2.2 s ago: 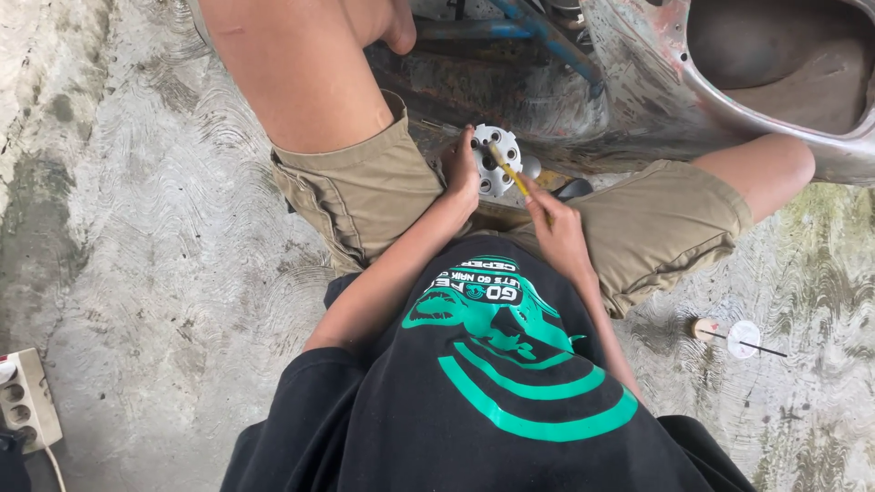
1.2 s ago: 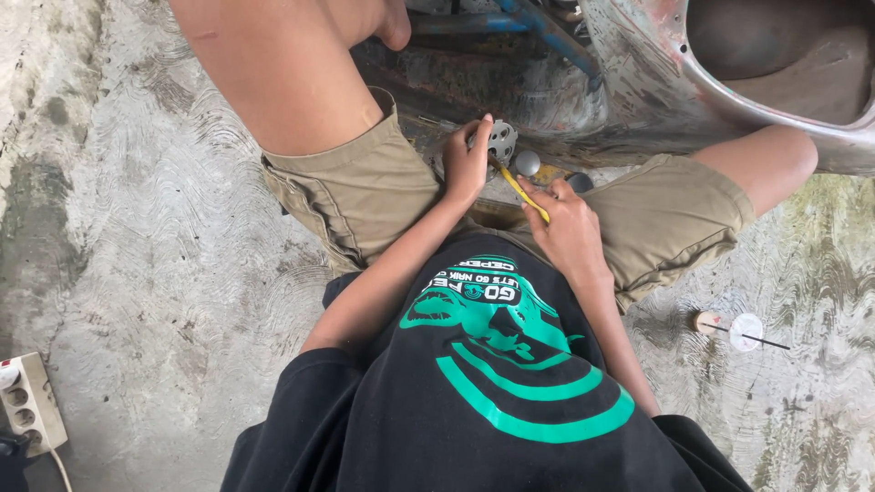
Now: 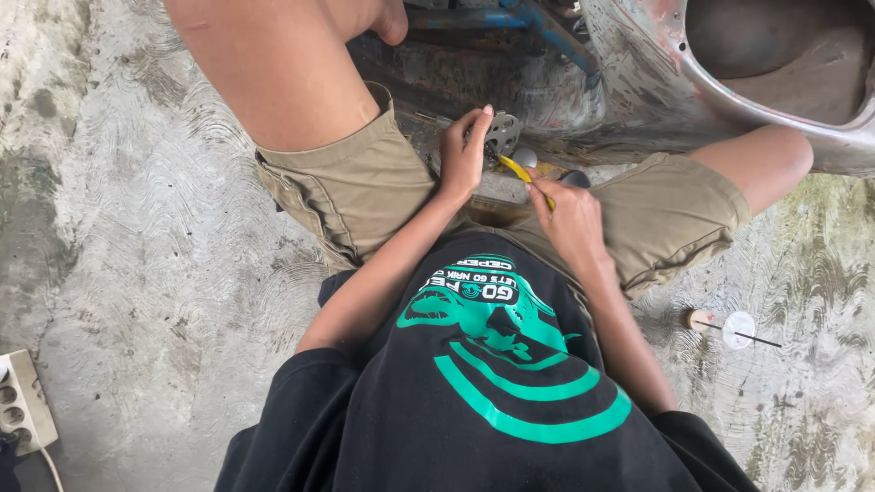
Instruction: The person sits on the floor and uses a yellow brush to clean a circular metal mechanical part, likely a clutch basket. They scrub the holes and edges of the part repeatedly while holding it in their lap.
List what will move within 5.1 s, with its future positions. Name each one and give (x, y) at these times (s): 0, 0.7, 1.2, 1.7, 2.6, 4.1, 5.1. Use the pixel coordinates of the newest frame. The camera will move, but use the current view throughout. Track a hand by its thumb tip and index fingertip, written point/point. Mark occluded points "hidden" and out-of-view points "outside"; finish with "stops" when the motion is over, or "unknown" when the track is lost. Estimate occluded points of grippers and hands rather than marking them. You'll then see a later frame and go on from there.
round perforated metal clutch plate with shaft: (495, 139) (494, 135) (495, 129) (524, 104) (501, 149) (514, 156) (504, 156)
yellow-handled brush: (526, 179) (521, 175) (512, 185) (536, 169) (523, 195) (540, 210) (536, 195)
left hand: (489, 112)/(497, 126) (492, 109)/(498, 126) (480, 105)/(490, 107) (484, 98)/(516, 90) (512, 134)/(504, 124) (520, 141)/(531, 140) (514, 135)/(521, 134)
right hand: (527, 187)/(526, 181) (528, 179)/(514, 170) (521, 181)/(508, 172) (540, 172)/(523, 154) (526, 211)/(524, 185) (546, 204)/(530, 217) (536, 199)/(532, 223)

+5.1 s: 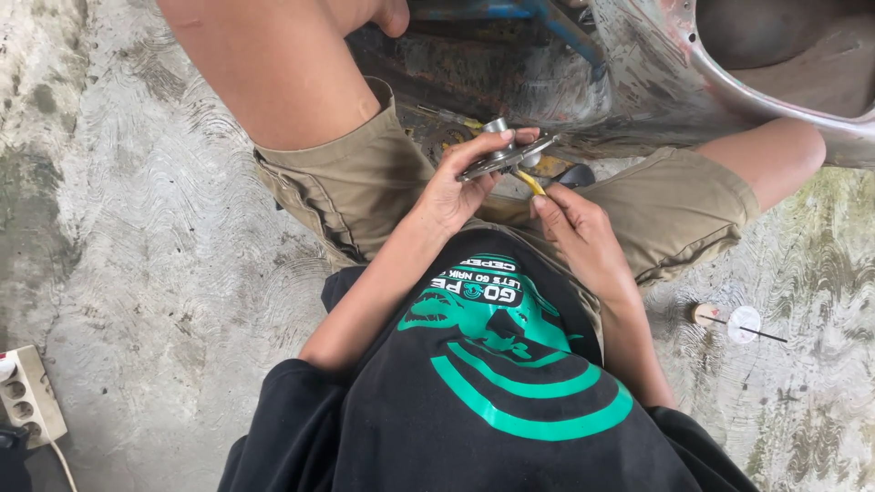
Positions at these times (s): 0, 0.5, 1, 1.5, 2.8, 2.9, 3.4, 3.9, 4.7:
round perforated metal clutch plate with shaft: (507, 153) (446, 108) (507, 159) (511, 150) (517, 158) (513, 156) (512, 158) (515, 162) (516, 164)
yellow-handled brush: (540, 193) (578, 209) (559, 169) (562, 167) (573, 159) (575, 154) (550, 164) (544, 179) (563, 176)
left hand: (518, 131)/(525, 130) (418, 92)/(452, 82) (521, 153)/(515, 134) (531, 161)/(491, 79) (535, 160)/(528, 144) (538, 170)/(524, 149) (528, 169)/(500, 146) (534, 182)/(514, 149) (527, 172)/(506, 148)
right hand: (541, 196)/(536, 221) (583, 217)/(575, 238) (565, 156)/(550, 167) (529, 175)/(553, 170) (576, 170)/(574, 147) (580, 166)/(578, 145) (555, 177)/(547, 156) (554, 189)/(544, 173) (561, 189)/(554, 172)

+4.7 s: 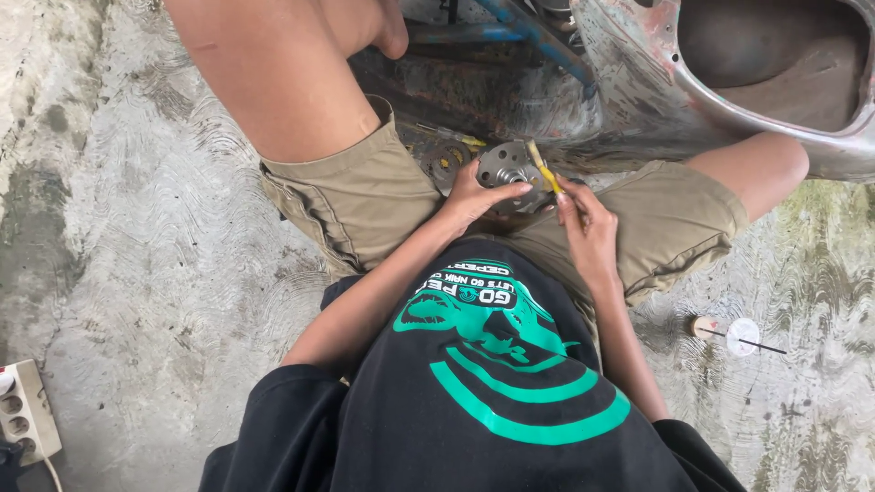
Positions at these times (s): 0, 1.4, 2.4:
round perforated metal clutch plate with shaft: (511, 178) (494, 159) (497, 166)
left hand: (522, 185)/(502, 163) (518, 164)/(482, 152) (515, 174)/(483, 152)

